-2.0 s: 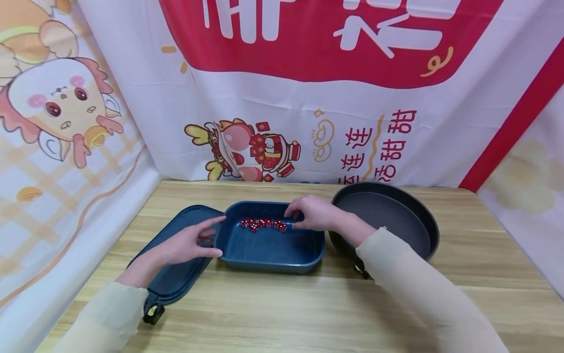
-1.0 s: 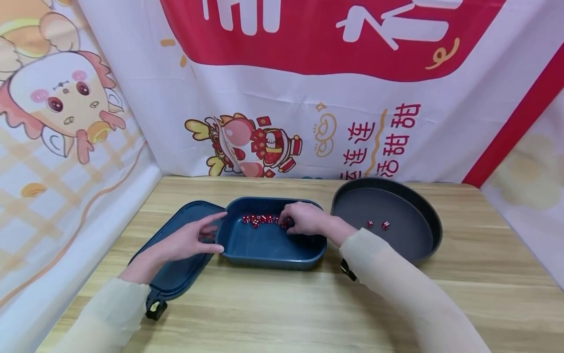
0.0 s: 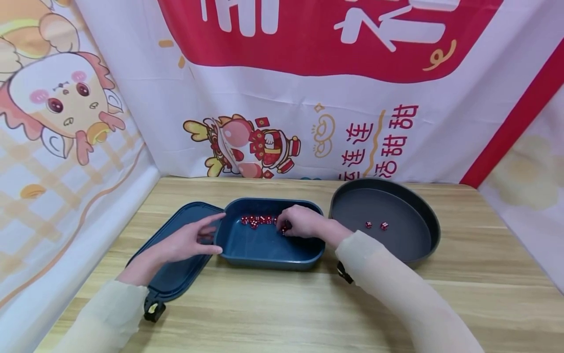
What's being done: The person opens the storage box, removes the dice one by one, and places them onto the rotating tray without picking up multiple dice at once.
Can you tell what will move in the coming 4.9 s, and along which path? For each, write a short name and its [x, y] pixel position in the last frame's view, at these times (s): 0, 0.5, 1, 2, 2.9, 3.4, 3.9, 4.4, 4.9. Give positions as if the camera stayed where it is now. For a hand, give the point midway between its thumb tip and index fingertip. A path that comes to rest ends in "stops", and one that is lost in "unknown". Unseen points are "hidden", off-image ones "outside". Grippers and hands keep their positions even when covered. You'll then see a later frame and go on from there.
red die with white dots: [285, 227] [297, 220] [316, 213] [383, 200] [390, 219] stops
right hand: [276, 231] [288, 224] [310, 216] [375, 202] [384, 219] [371, 207] [331, 207] [297, 216] [275, 225]

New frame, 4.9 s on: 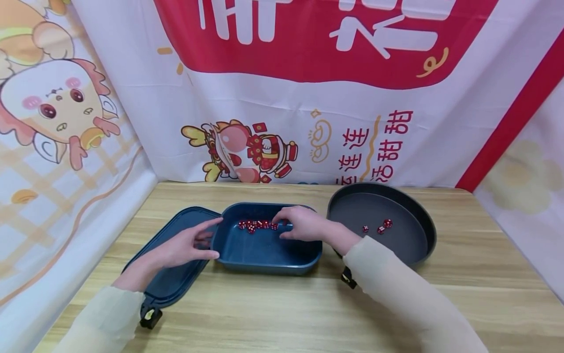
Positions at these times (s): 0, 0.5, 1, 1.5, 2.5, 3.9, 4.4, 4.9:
red die with white dots: [274, 226] [274, 226] [278, 232] [282, 228] [328, 212] [370, 219] stops
right hand: [273, 229] [267, 229] [270, 235] [274, 231] [320, 214] [364, 220] [364, 219] [353, 214]

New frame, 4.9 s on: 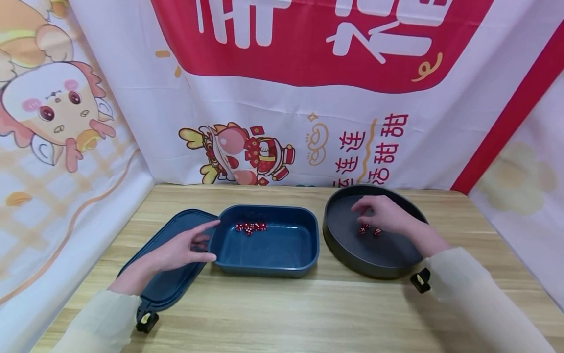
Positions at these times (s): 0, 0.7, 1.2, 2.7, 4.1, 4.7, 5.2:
red die with white dots: [263, 227] [263, 227] [263, 227] [270, 233] [340, 217] [357, 224] [355, 228]
right hand: [350, 216] [301, 221] [270, 227] [263, 235] [332, 219] [350, 226] [349, 228]

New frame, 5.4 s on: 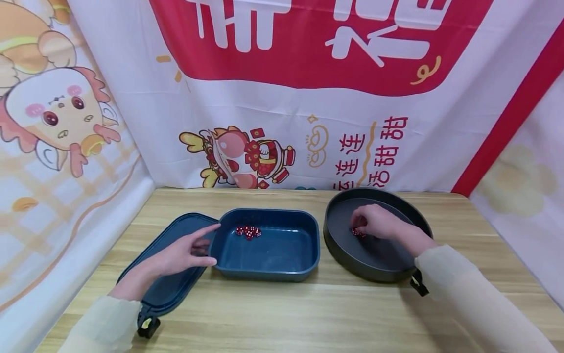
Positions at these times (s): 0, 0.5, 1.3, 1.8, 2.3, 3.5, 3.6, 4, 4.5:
red die with white dots: [257, 231] [257, 231] [257, 231] [257, 231] [257, 233] [274, 234] [279, 235] [303, 235] [342, 236]
right hand: [349, 228] [315, 225] [267, 234] [259, 235] [252, 236] [267, 237] [272, 237] [295, 237] [334, 238]

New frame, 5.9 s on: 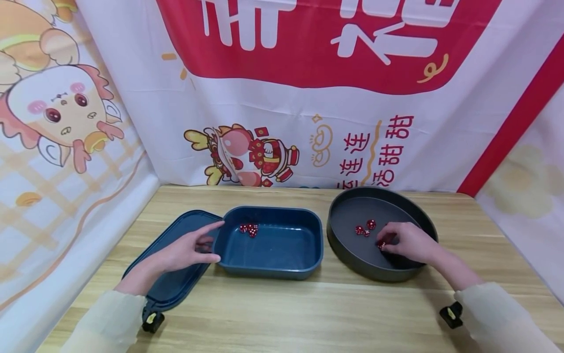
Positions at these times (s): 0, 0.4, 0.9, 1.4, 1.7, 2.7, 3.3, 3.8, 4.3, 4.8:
red die with white dots: [253, 232] [253, 232] [253, 232] [253, 232] [253, 232] [253, 232] [258, 239] [263, 238] [293, 230] [330, 220]
right hand: [375, 244] [364, 235] [322, 228] [285, 226] [272, 230] [247, 237] [251, 242] [256, 239] [287, 232] [323, 222]

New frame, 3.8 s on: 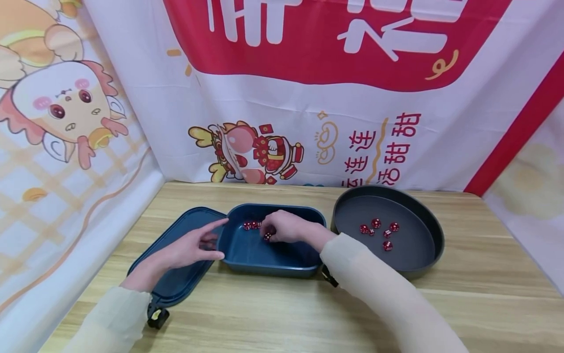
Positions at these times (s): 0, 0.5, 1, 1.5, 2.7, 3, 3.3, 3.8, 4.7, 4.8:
red die with white dots: [267, 236] [298, 229] [335, 219] [365, 230] [371, 240] stops
right hand: [260, 237] [291, 231] [328, 221] [358, 232] [344, 224] [314, 217] [291, 214] [262, 224] [247, 222] [246, 224]

